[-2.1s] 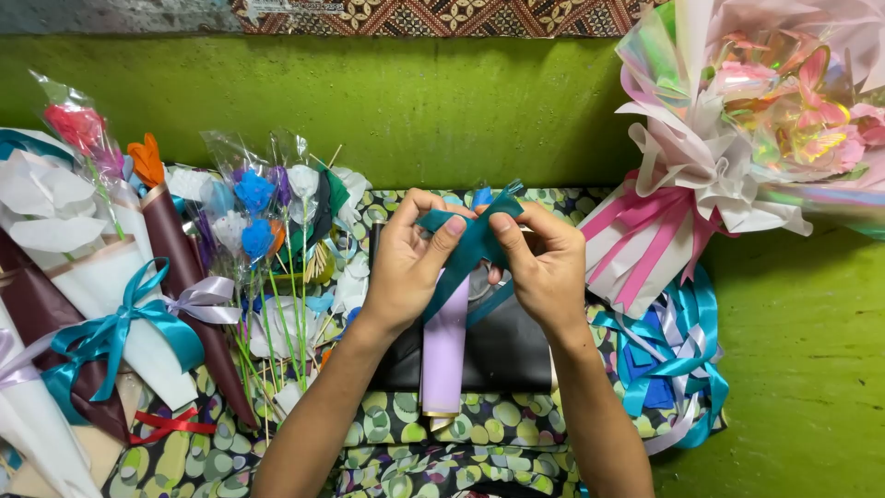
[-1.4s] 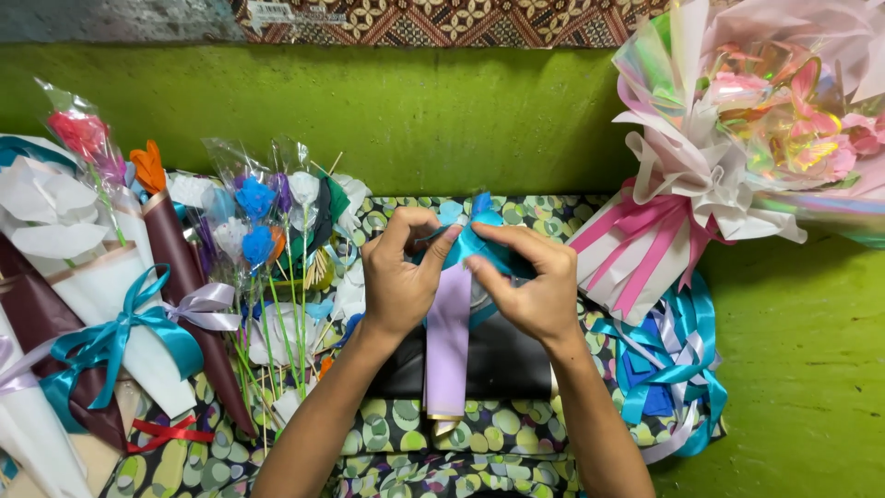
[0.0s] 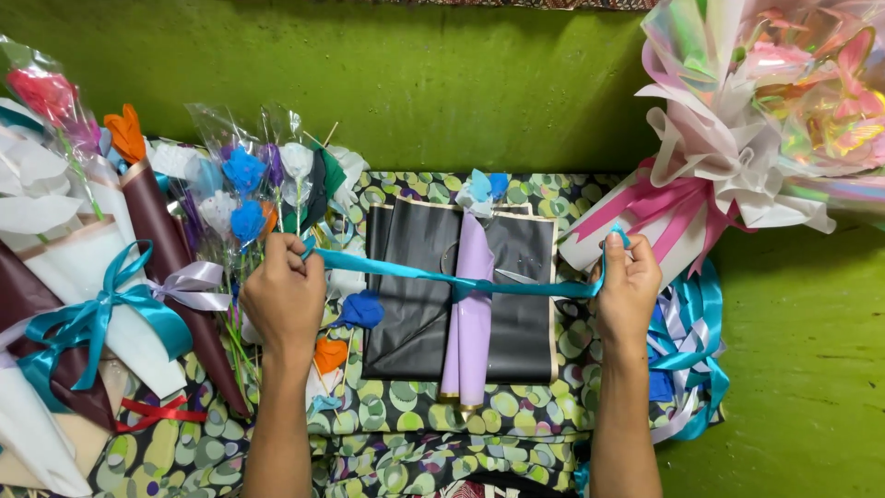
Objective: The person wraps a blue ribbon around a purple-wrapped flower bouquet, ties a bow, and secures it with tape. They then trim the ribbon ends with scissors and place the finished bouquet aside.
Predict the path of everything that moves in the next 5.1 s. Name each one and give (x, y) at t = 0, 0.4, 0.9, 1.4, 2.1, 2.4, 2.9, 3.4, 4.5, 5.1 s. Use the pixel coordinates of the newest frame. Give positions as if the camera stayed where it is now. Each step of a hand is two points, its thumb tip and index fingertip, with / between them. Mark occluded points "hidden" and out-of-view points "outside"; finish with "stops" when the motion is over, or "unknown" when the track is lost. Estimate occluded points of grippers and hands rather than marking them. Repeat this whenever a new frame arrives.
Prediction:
teal satin ribbon: (466, 285) (460, 298) (450, 301) (463, 308) (463, 308) (463, 315) (460, 321) (459, 323) (460, 313) (456, 301)
purple-wrapped flower bouquet: (470, 297) (470, 297) (450, 304) (464, 301) (466, 297) (459, 300) (462, 296) (459, 295) (450, 300) (452, 296)
left hand: (302, 258)/(298, 256) (301, 259)/(282, 240) (424, 288)/(422, 278) (450, 291)/(438, 289) (446, 284)/(434, 274) (464, 258)/(456, 241) (466, 255)/(446, 262) (462, 244)/(435, 245) (454, 310)/(430, 289) (438, 303)/(424, 296)
right hand: (615, 235)/(608, 246) (588, 270)/(595, 264) (435, 332)/(473, 272) (448, 326)/(479, 263) (451, 330)/(479, 274) (443, 333)/(476, 276) (442, 333)/(479, 280) (440, 341)/(469, 299) (454, 320)/(471, 295) (461, 313)/(482, 278)

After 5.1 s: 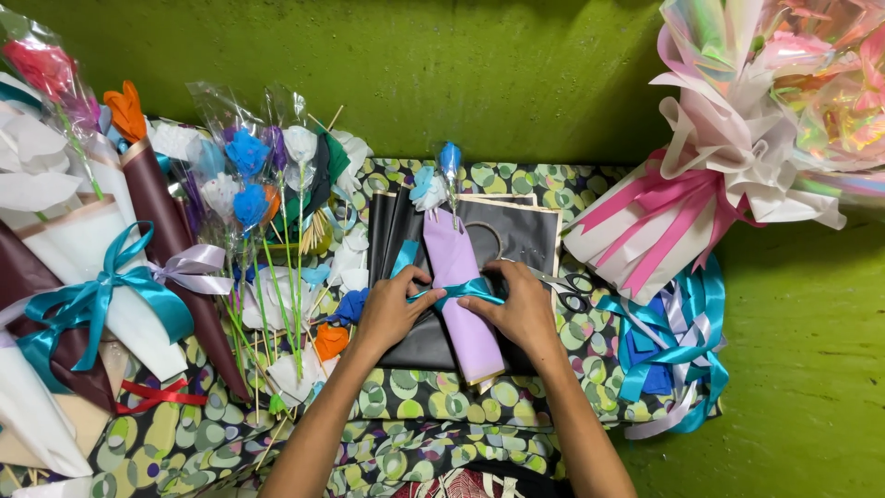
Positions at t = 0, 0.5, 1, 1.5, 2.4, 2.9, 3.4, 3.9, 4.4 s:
teal satin ribbon: (458, 290) (454, 294) (453, 296) (452, 303) (450, 312) (453, 312) (451, 298) (455, 293) (459, 298)
purple-wrapped flower bouquet: (458, 284) (458, 288) (457, 287) (451, 292) (454, 300) (460, 301) (455, 300) (460, 297) (463, 298)
left hand: (440, 292)/(426, 285) (425, 293)/(418, 307) (423, 291)/(431, 287) (440, 290)/(419, 298) (441, 276)/(424, 301) (441, 281)/(425, 312) (454, 290)/(428, 305) (431, 276)/(453, 289) (439, 284)/(455, 274)
right hand: (463, 302)/(485, 268) (482, 285)/(515, 299) (470, 286)/(503, 304) (468, 298)/(499, 311) (468, 306)/(502, 329) (483, 283)/(475, 307) (466, 296)/(460, 286) (450, 308)/(459, 277) (463, 290)/(461, 283)

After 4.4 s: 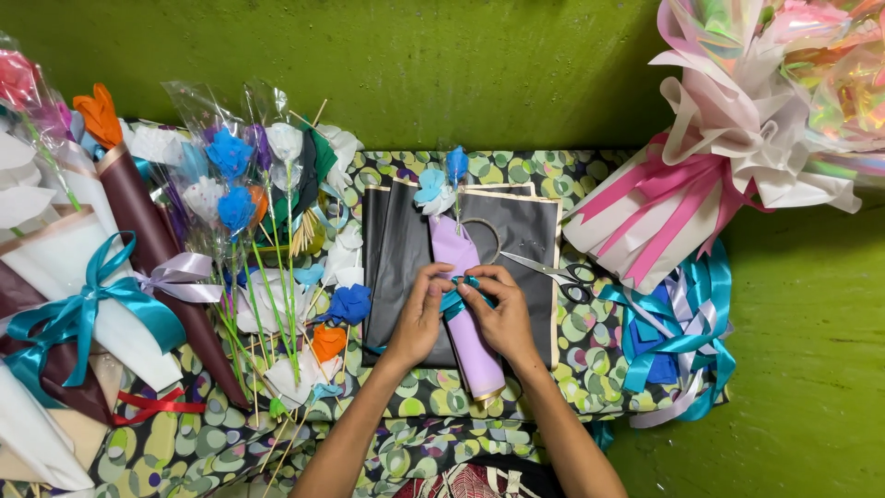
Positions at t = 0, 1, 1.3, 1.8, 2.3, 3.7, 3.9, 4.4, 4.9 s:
left hand: (435, 282)/(451, 270) (455, 288)/(455, 292) (452, 286)/(452, 288) (450, 282)/(451, 286) (431, 280)/(429, 283) (418, 280)/(421, 280) stops
right hand: (460, 286)/(458, 279) (464, 287)/(468, 284) (459, 312)/(463, 301) (460, 325)/(456, 319) (495, 288)/(481, 309) (489, 334)/(489, 305) (499, 328)/(495, 306) (489, 336)/(503, 313) (498, 342)/(499, 328)

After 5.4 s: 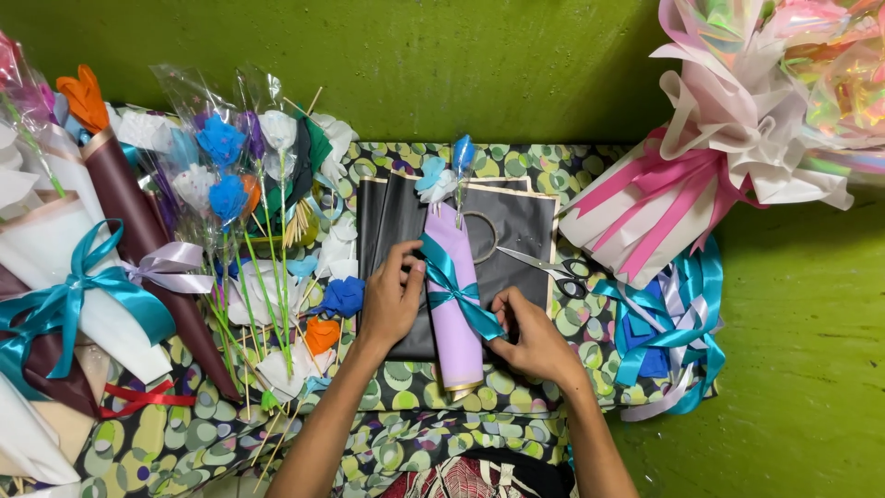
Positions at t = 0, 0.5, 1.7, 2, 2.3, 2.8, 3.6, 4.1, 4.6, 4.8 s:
left hand: (416, 262)/(420, 247) (425, 276)/(445, 250) (441, 285)/(442, 277) (439, 276)/(441, 271) (447, 287)/(446, 283) (437, 282)/(437, 277) (423, 278)/(430, 275) (431, 280)/(433, 274) (421, 285)/(429, 287) (427, 301)/(428, 303)
right hand: (492, 341)/(496, 311) (465, 323)/(476, 295) (481, 298)/(479, 283) (472, 290)/(477, 293) (476, 289)/(479, 292) (488, 295)/(493, 286) (485, 277)/(486, 258) (436, 309)/(444, 278) (456, 286)/(449, 281) (461, 280)/(459, 276)

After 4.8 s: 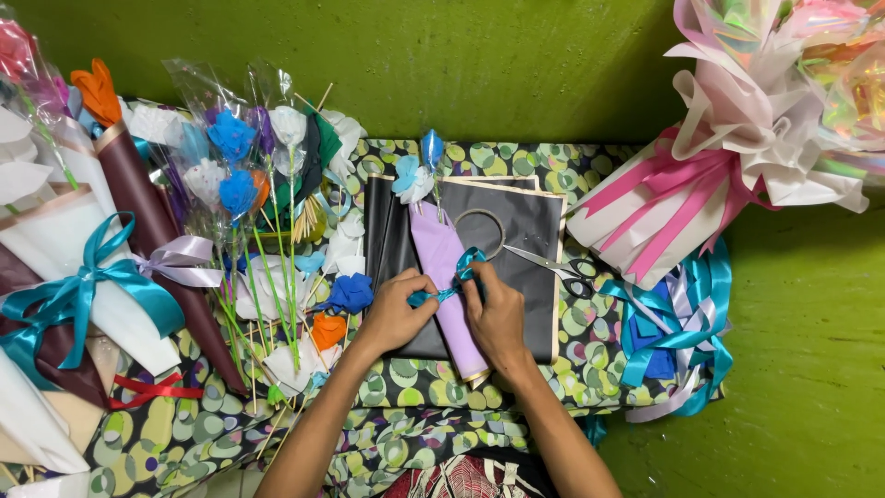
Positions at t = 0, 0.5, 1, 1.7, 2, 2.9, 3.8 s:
teal satin ribbon: (449, 289) (449, 285) (453, 292) (456, 299) (453, 301) (460, 304) (464, 304)
purple-wrapped flower bouquet: (444, 279) (445, 281) (448, 281) (455, 288) (453, 288) (456, 294) (457, 294)
left hand: (434, 299)/(435, 301) (439, 307)/(449, 257) (440, 309)/(431, 304) (439, 310)/(445, 301) (437, 311)/(441, 305) (438, 305)/(443, 300) (450, 312)/(449, 304)
right hand: (468, 279)/(466, 275) (444, 298)/(460, 271) (451, 310)/(470, 281) (484, 283)/(484, 275) (470, 270)/(471, 263) (467, 273)/(481, 282) (477, 314)/(488, 296)

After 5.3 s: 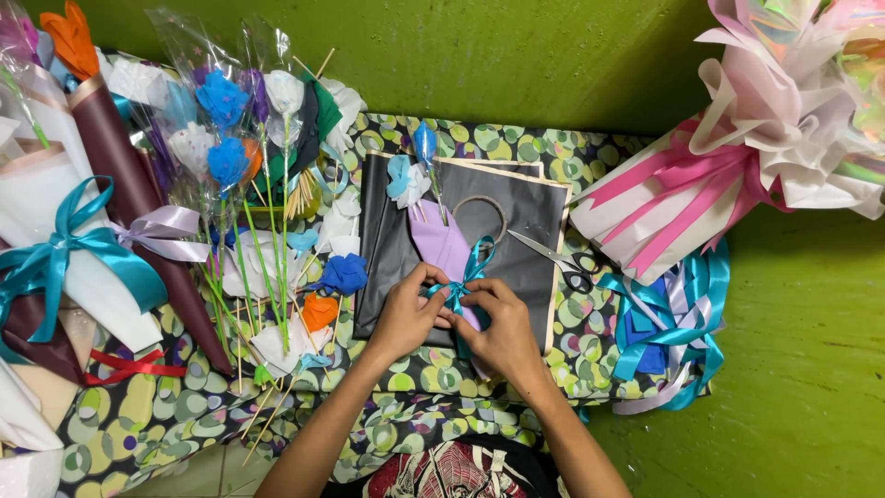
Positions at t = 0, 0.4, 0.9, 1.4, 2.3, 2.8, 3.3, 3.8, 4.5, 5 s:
roll of clear tape: (478, 221) (478, 221) (478, 221) (478, 221) (478, 221) (478, 221) (478, 221) (478, 221) (467, 228) (497, 203)
left hand: (444, 291)/(448, 282) (436, 282)/(438, 277) (436, 277)/(431, 278) (437, 281)/(433, 280) (455, 261)/(443, 280) (452, 262)/(442, 276) (438, 251)/(432, 249) (470, 307)/(465, 295) (471, 299)/(459, 295) (466, 291)/(458, 298)
right hand: (453, 315)/(461, 301) (468, 313)/(472, 312) (472, 315)/(477, 311) (473, 309)/(475, 307) (469, 314)/(475, 313) (470, 314)/(464, 306) (472, 312)/(458, 301) (471, 312)/(460, 298) (493, 249)/(486, 239) (502, 232)/(503, 227)

